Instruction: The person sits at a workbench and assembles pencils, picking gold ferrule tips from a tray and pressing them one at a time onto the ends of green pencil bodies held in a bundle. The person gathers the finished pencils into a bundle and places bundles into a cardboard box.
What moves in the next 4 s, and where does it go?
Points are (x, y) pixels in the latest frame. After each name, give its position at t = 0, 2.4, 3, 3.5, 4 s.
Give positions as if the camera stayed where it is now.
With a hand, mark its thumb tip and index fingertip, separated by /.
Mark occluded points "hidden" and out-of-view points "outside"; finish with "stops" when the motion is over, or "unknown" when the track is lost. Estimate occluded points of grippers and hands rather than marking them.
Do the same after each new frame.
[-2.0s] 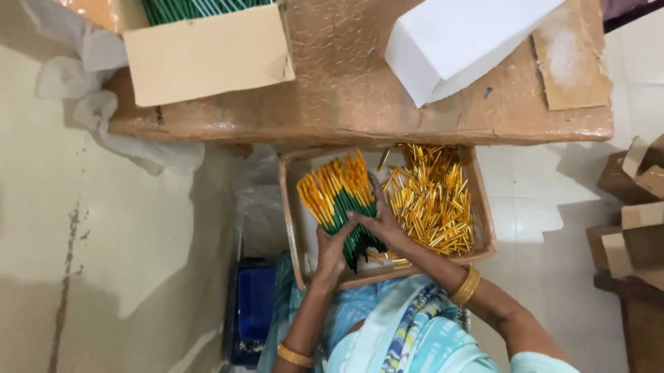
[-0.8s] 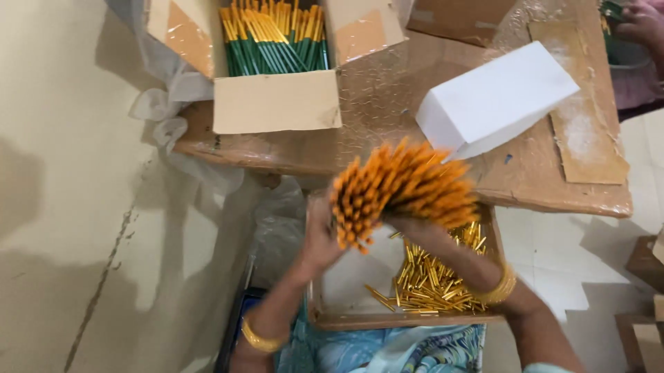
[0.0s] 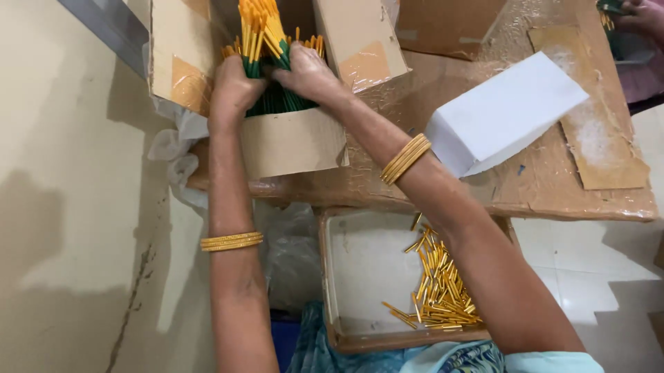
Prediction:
bundle of gold-tipped green brushes: (268, 52) (263, 114) (251, 90) stops
small cardboard box of green handles: (446, 26) (446, 26) (445, 39) (445, 46) (446, 52)
bundle of green handles: hidden (447, 10) (447, 10) (447, 10) (439, 34)
left hand: (266, 80)/(259, 62) (227, 96)/(210, 99) (413, 73)/(422, 42) (415, 96)/(418, 70) (414, 94)/(418, 72)

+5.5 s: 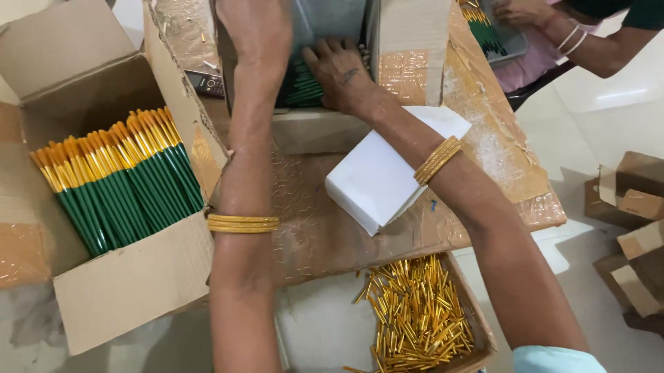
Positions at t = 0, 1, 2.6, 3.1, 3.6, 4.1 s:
bundle of green handles: (306, 83) (305, 90) (398, 167) (358, 224) (316, 199) (399, 224)
right hand: (330, 93)/(310, 46) (286, 69)/(280, 58) (342, 164)/(344, 106) (304, 245)/(318, 192) (290, 219)/(309, 181) (519, 281)/(517, 268)

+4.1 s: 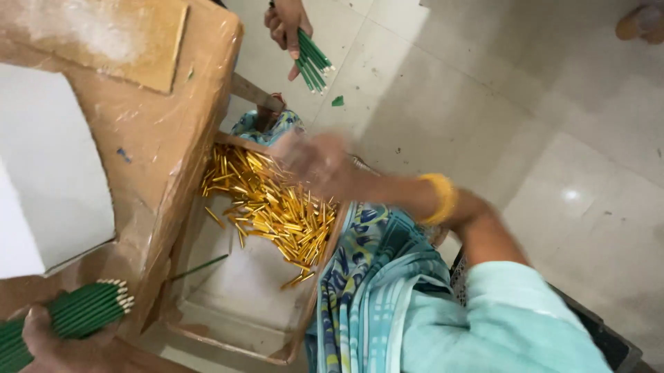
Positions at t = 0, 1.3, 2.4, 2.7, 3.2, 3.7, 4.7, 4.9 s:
bundle of green handles: (62, 319) (28, 357) (31, 358) outside (54, 348) (71, 346) (38, 330) outside
single green handle: (199, 267) (185, 253) hidden hidden hidden hidden hidden hidden
left hand: (36, 318)/(24, 309) (26, 338)/outside (92, 302)/(57, 307) (58, 332)/(36, 338) (133, 293)/(77, 299) (138, 284)/(104, 279) (96, 289)/(64, 292) outside
right hand: (279, 170)/(270, 158) (206, 237)/(198, 228) outside outside outside outside outside outside

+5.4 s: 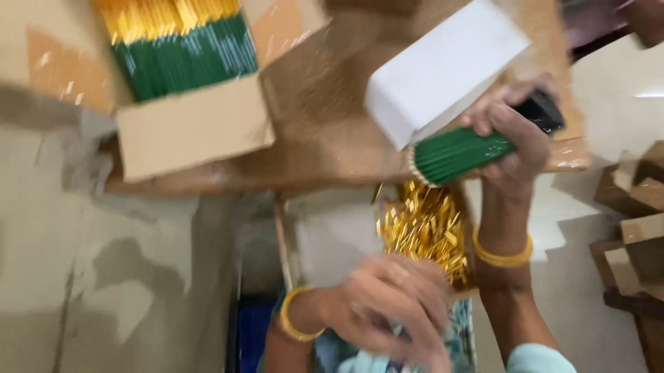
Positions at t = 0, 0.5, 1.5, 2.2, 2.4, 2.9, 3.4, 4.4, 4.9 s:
bundle of green handles: (482, 142) (495, 132) (449, 60) (444, 78) (448, 77) (447, 63) (539, 43) (584, 155) (405, 261)
white box-shaped cover: (444, 70) (426, 78) (264, 50) (293, 42) (327, 48) (363, 48) (406, 46) (361, 127) (361, 127)
left hand: (430, 345)/(430, 339) (399, 137)/(350, 80) (236, 187)/(245, 162) (282, 170)/(239, 149) (301, 161)/(246, 143) (277, 134)/(275, 115) (332, 114)/(309, 72) (400, 165)/(370, 127) (379, 274)/(414, 275)
right hand: (496, 110)/(511, 103) (474, 115)/(494, 110) (424, 47)/(444, 38) (406, 82)/(439, 42) (412, 75)/(441, 37) (423, 53)/(441, 38) (542, 12)/(559, 4) (591, 131)/(609, 128) (417, 237)/(425, 220)

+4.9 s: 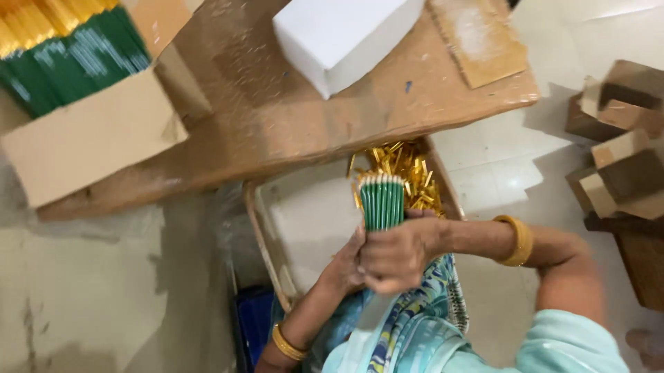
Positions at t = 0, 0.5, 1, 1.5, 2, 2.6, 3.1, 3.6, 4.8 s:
bundle of green handles: (383, 216) (297, 244) (333, 253) (310, 241) (317, 241) (306, 243) (294, 239) (305, 241) (300, 243)
gold ferrule tip: hidden hidden hidden (332, 194) (336, 183) (338, 203) (287, 202) stops
gold ferrule tip: hidden hidden hidden hidden hidden hidden hidden (330, 184) (331, 203)
single green handle: hidden hidden hidden hidden (338, 233) (336, 252) hidden hidden hidden
single green handle: hidden hidden hidden hidden hidden hidden (310, 228) (326, 230) (332, 244)
left hand: (360, 232)/(395, 229) (314, 245)/(312, 236) (346, 272)/(343, 263) (328, 253)/(325, 240) (334, 255)/(330, 239) (328, 251)/(320, 242) (314, 250)/(305, 238) (326, 255)/(318, 236) (322, 255)/(315, 242)
right hand: (391, 189)/(397, 169) (351, 258)/(335, 249) (380, 223)/(377, 214) (342, 200)/(335, 192) (351, 183)/(347, 190) (347, 207)/(350, 214) (323, 210)/(321, 204) (341, 180)/(338, 189) (335, 187)/(332, 189)

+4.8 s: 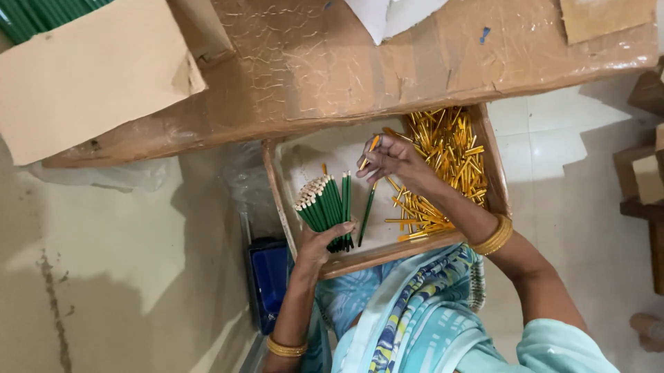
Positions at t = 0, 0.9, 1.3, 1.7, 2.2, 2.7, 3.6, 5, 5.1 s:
bundle of green handles: (325, 210) (320, 207) (319, 205) (325, 202) (338, 205) (334, 213) stops
gold ferrule tip: (369, 152) (373, 176) (378, 175) (378, 175) hidden hidden hidden hidden hidden
gold ferrule tip: hidden hidden hidden (400, 131) (391, 155) (374, 176) hidden hidden hidden
gold ferrule tip: hidden hidden hidden hidden hidden hidden (385, 159) (333, 173) (333, 173)
single green handle: (349, 205) (353, 209) (368, 219) (368, 219) (368, 219) (368, 219) hidden hidden hidden
single green handle: hidden (348, 196) (347, 200) (354, 197) (367, 203) (358, 208) hidden hidden hidden
left hand: (347, 225)/(341, 211) (346, 218)/(335, 204) (343, 217)/(333, 204) (350, 215)/(345, 204) (358, 223)/(355, 210) (355, 225)/(347, 219) stops
right hand: (373, 154)/(367, 156) (371, 176)/(374, 179) (394, 153)/(393, 140) (404, 138)/(403, 127) (391, 158)/(387, 160) (379, 182)/(376, 184) (384, 159)/(379, 162) (382, 162)/(380, 169) (376, 173)/(376, 178)

